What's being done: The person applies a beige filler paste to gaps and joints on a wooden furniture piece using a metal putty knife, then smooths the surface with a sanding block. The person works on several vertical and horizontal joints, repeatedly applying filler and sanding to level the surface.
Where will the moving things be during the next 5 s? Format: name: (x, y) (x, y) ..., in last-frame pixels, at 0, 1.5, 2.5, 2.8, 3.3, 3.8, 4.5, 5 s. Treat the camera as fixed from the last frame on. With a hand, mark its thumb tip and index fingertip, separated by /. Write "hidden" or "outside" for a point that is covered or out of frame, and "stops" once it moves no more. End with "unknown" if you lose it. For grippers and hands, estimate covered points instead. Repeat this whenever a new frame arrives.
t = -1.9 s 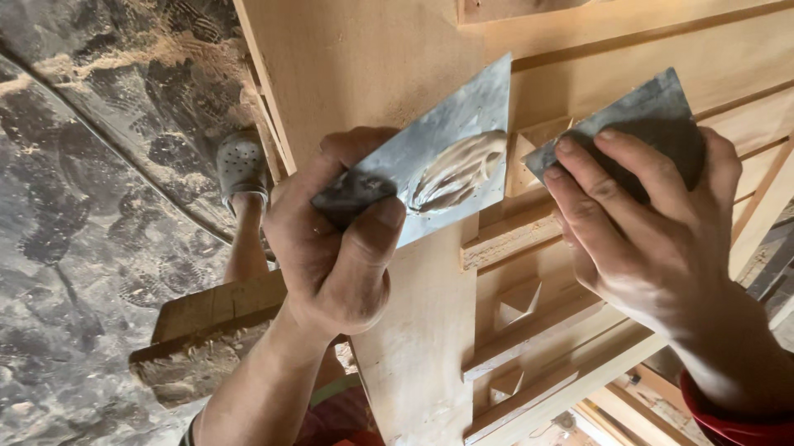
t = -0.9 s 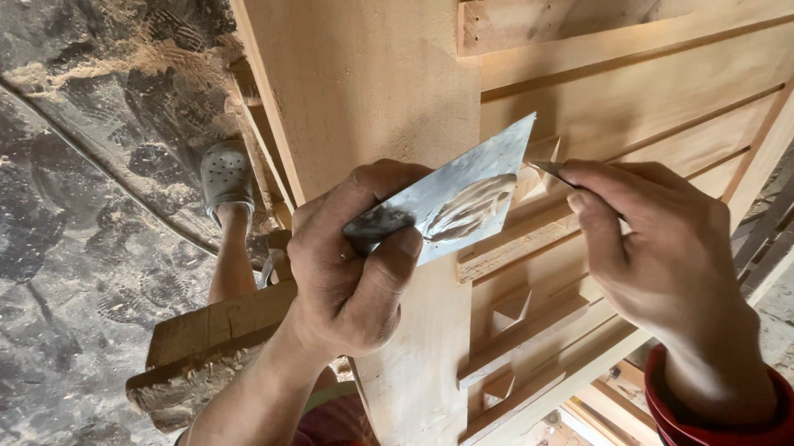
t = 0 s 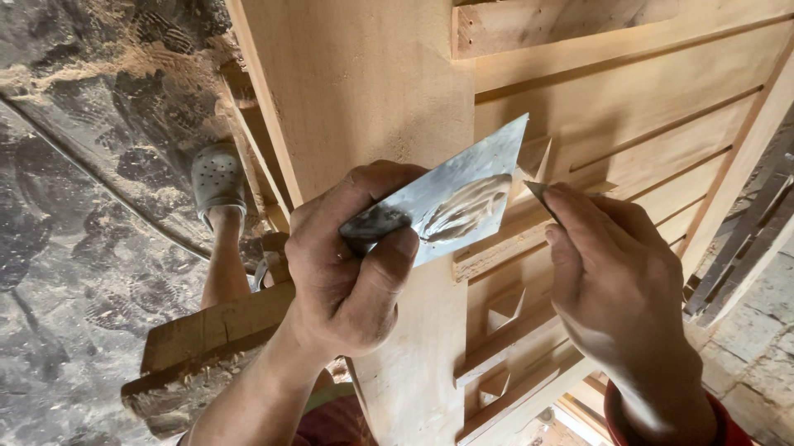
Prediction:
metal putty blade loaded with beige filler: (444, 201) outside (485, 102) (601, 42) outside outside outside outside
plain metal scraper blade: (552, 201) (536, 210) (587, 255) (677, 203) (551, 175) (522, 219) (551, 184) (540, 191)
left hand: (396, 221)/(422, 183) outside (473, 11)/(494, 16) outside/(605, 4) outside outside outside outside
right hand: (556, 223)/(556, 194) (491, 201)/(525, 175) (551, 276)/(599, 236) (665, 208)/(697, 190) (583, 229)/(535, 195) (522, 226)/(522, 228) (549, 181)/(551, 185) (541, 186)/(537, 194)

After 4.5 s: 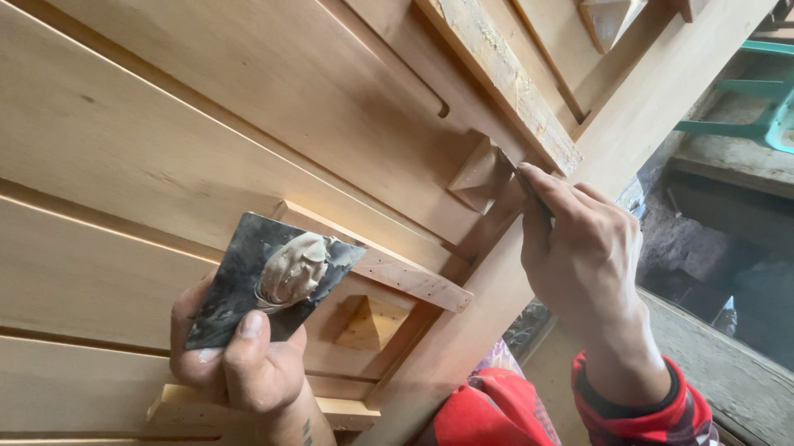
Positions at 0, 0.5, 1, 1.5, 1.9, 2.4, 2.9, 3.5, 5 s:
metal putty blade loaded with beige filler: (273, 281) (280, 286) (278, 284) (270, 288) (426, 318) (513, 275) (527, 313) (531, 310) (568, 269)
plain metal scraper blade: (526, 186) (537, 196) (526, 183) (551, 324) (719, 282) (654, 135) (460, 131) (451, 123) (616, 276)
left hand: (259, 319)/(251, 320) (263, 303)/(252, 314) (268, 281)/(249, 313) (249, 341)/(233, 304) (430, 350)/(426, 346) (535, 273)/(531, 300) (538, 301)/(530, 316) (541, 306)/(527, 313) (575, 280)/(562, 286)
right hand: (527, 194)/(521, 172) (535, 202)/(534, 183) (524, 186)/(521, 170) (599, 332)/(554, 306) outside/(723, 242) (635, 139)/(556, 146) (556, 80)/(515, 121) (544, 61)/(508, 116) (662, 259)/(620, 285)

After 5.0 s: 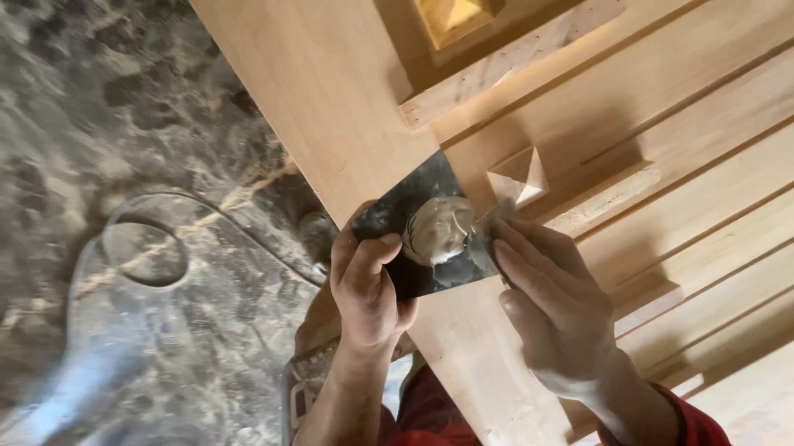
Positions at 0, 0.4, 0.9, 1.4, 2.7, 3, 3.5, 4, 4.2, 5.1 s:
metal putty blade loaded with beige filler: (428, 229) (419, 199) (332, 64) (336, 46) (323, 36) (321, 41) (318, 43) (312, 55) stops
plain metal scraper blade: (499, 242) (550, 226) (414, 137) (472, 155) (522, 120) (542, 109) (547, 96) (560, 106) (535, 105) (565, 100)
left hand: (392, 244)/(396, 225) (385, 206)/(403, 181) (298, 60)/(333, 64) (300, 40)/(324, 24) (284, 36)/(308, 22) (282, 38)/(301, 18) (281, 37)/(301, 23) (274, 50)/(295, 29) (271, 54)/(291, 32) (271, 41)/(290, 17)
right hand: (496, 292)/(492, 244) (529, 286)/(531, 254) (379, 189)/(377, 146) (420, 191)/(426, 152) (468, 147)/(471, 116) (491, 132)/(493, 98) (500, 135)/(503, 88) (512, 135)/(516, 92) (494, 130)/(494, 78) (515, 122)/(513, 84)

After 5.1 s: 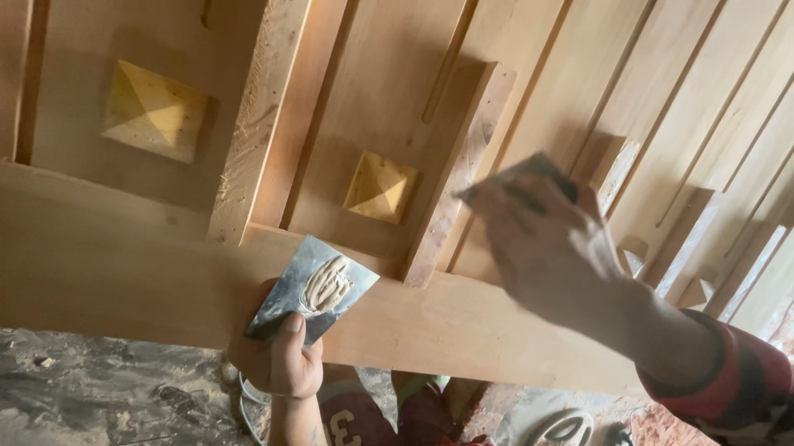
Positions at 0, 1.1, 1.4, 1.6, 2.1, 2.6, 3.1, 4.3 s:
metal putty blade loaded with beige filler: (313, 292) (311, 294) (309, 295) (303, 299) (352, 248) (299, 179) (288, 151) (320, 273)
plain metal scraper blade: (521, 188) (544, 115) (556, 125) (536, 141) (537, 112) (537, 120) (548, 88) (455, 280)
left hand: (289, 318)/(282, 281) (291, 318)/(284, 292) (290, 313)/(281, 297) (282, 318)/(276, 308) (315, 266)/(323, 229) (249, 189)/(266, 144) (234, 159)/(267, 120) (285, 292)/(302, 260)
right hand: (494, 228)/(472, 206) (517, 159)/(507, 133) (527, 162)/(516, 136) (499, 163)/(489, 134) (495, 162)/(491, 113) (504, 147)/(498, 93) (514, 126)/(516, 71) (457, 336)/(458, 286)

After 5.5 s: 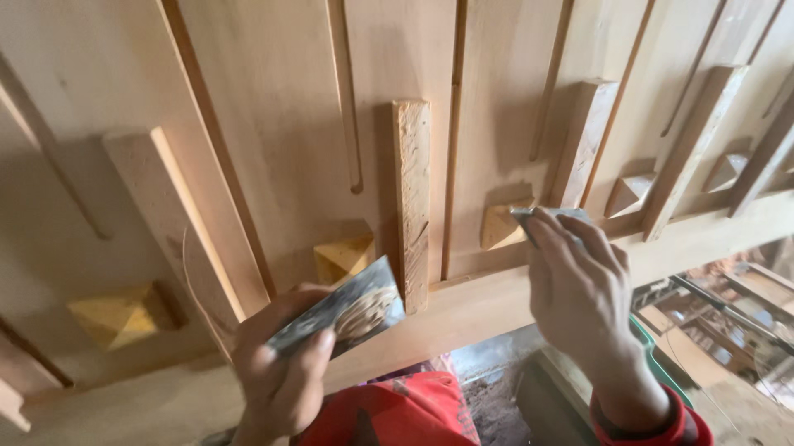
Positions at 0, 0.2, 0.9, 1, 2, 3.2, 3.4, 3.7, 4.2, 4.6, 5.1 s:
metal putty blade loaded with beige filler: (344, 313) (314, 303) (323, 301) (318, 302) (386, 307) (421, 330) (418, 336) (418, 328) (419, 328) (419, 332) (419, 326)
plain metal scraper blade: (553, 225) (543, 226) (546, 231) (545, 238) (473, 300) (547, 216) (545, 209) (541, 208) (543, 211) (553, 208) (557, 208)
left hand: (318, 329)/(332, 299) (287, 327)/(300, 292) (284, 322)/(298, 284) (282, 323)/(297, 284) (350, 312)/(351, 279) (416, 351)/(407, 332) (415, 353)/(406, 336) (416, 348)/(409, 331) stops
right hand: (533, 243)/(531, 213) (514, 252)/(519, 216) (516, 260)/(516, 217) (523, 257)/(521, 217) (467, 338)/(452, 305) (537, 242)/(511, 232) (540, 241)/(513, 232) (542, 242)/(510, 232) (540, 242)/(512, 235) (549, 235)/(510, 221) (553, 243)/(521, 229)

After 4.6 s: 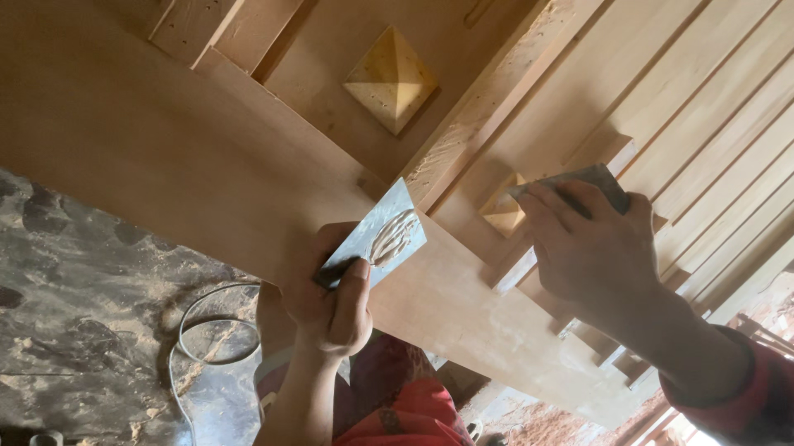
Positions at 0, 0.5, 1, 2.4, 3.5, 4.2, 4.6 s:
metal putty blade loaded with beige filler: (376, 238) (382, 230) (380, 230) (384, 242) (223, 52) outside outside
plain metal scraper blade: (574, 195) (583, 192) (561, 200) (537, 239) (520, 252) (495, 232) (492, 261)
left hand: (355, 258)/(364, 233) (360, 253)/(371, 228) (358, 252)/(368, 230) (362, 260)/(372, 236) outside outside outside
right hand: (546, 228)/(525, 192) (549, 235)/(531, 204) (536, 246)/(520, 221) (505, 260)/(502, 229) (511, 260)/(527, 242) (470, 220)/(494, 213) (472, 230)/(498, 229)

